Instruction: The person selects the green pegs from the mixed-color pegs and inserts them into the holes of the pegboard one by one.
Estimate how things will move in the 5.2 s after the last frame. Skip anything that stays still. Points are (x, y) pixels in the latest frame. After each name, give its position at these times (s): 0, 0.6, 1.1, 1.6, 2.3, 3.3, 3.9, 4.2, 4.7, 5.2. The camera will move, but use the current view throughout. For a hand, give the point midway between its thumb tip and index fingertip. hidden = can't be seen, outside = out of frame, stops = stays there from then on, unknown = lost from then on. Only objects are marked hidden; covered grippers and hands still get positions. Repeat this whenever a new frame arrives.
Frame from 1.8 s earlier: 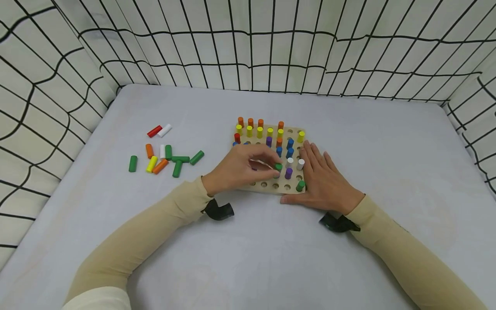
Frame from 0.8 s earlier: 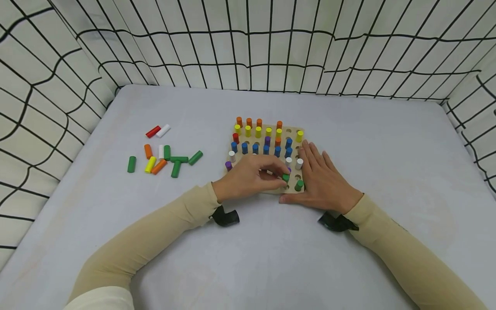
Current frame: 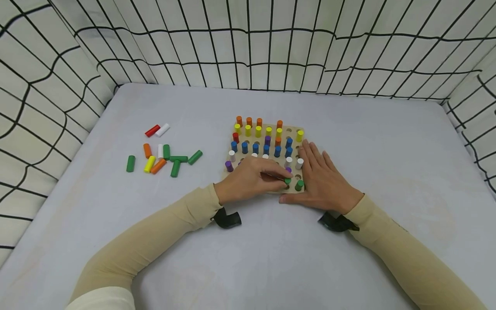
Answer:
left hand: (278, 183) (280, 182) (279, 183) (278, 180) (266, 174) (216, 154) (193, 145) (184, 151) (176, 153) (173, 155)

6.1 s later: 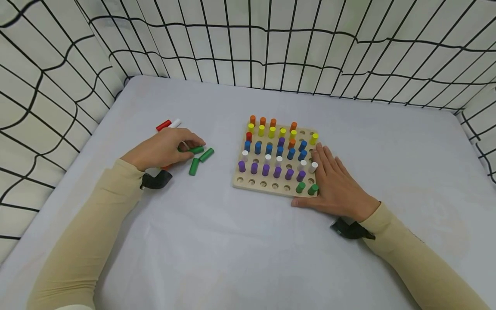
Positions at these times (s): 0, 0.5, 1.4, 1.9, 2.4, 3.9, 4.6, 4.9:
green peg: (197, 150) (197, 147) (203, 147) (212, 145) (218, 146) (240, 149) (253, 152) (260, 156)
left hand: (190, 152) (190, 149) (195, 150) (204, 148) (209, 148) (231, 150) (243, 154) (249, 158)

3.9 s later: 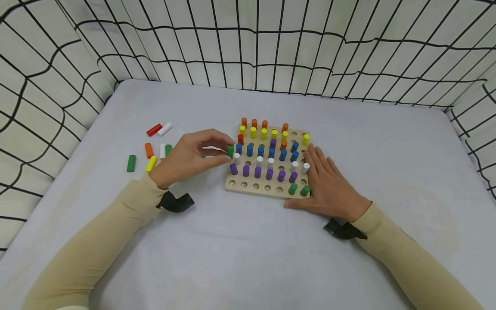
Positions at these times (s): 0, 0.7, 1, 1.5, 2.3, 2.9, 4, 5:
green peg: (230, 152) (242, 155) (249, 159) (257, 164) (268, 176) (274, 182) (279, 185) (281, 187)
left hand: (222, 153) (234, 157) (240, 161) (248, 167) (259, 178) (266, 183) (272, 187) (273, 185)

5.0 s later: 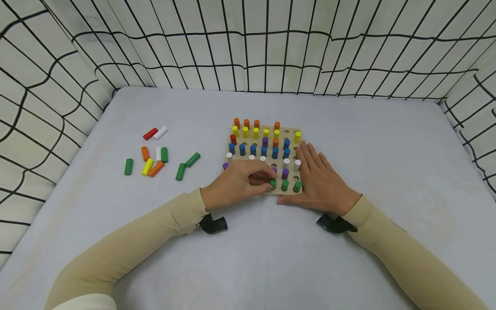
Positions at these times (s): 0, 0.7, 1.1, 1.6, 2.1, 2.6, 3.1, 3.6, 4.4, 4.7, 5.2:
left hand: (264, 182) (249, 178) (231, 168) (203, 151) (183, 143) (182, 146) (184, 154) (185, 158) (191, 163) stops

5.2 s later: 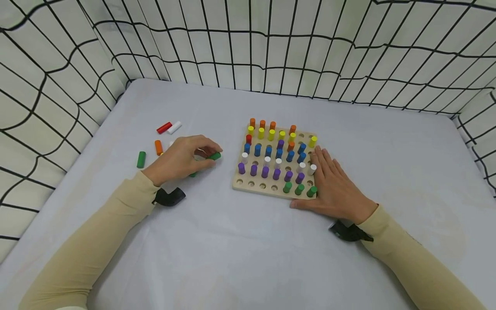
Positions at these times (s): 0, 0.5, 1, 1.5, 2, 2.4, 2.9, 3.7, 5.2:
green peg: (215, 157) (217, 155) (222, 153) (232, 154) (245, 160) (256, 167) (267, 174) (277, 181) (277, 185)
left hand: (209, 159) (209, 159) (213, 156) (223, 157) (235, 164) (247, 170) (259, 175) (269, 183) (269, 185)

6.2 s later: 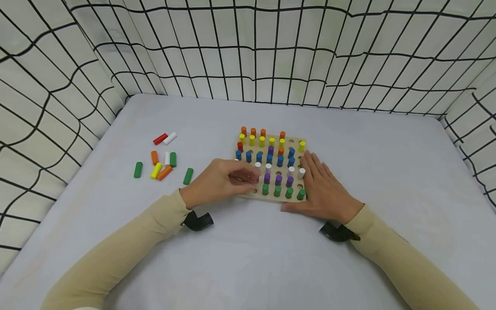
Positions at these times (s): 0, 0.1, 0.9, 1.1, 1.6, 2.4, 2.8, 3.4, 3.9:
green peg: (188, 177) (188, 177) (188, 177) (188, 177) (188, 177) (190, 177) (193, 179) (197, 180) (199, 179)
left hand: (247, 184) (242, 182) (207, 168) (201, 172) (190, 170) (186, 171) (188, 177) (192, 183) (191, 182)

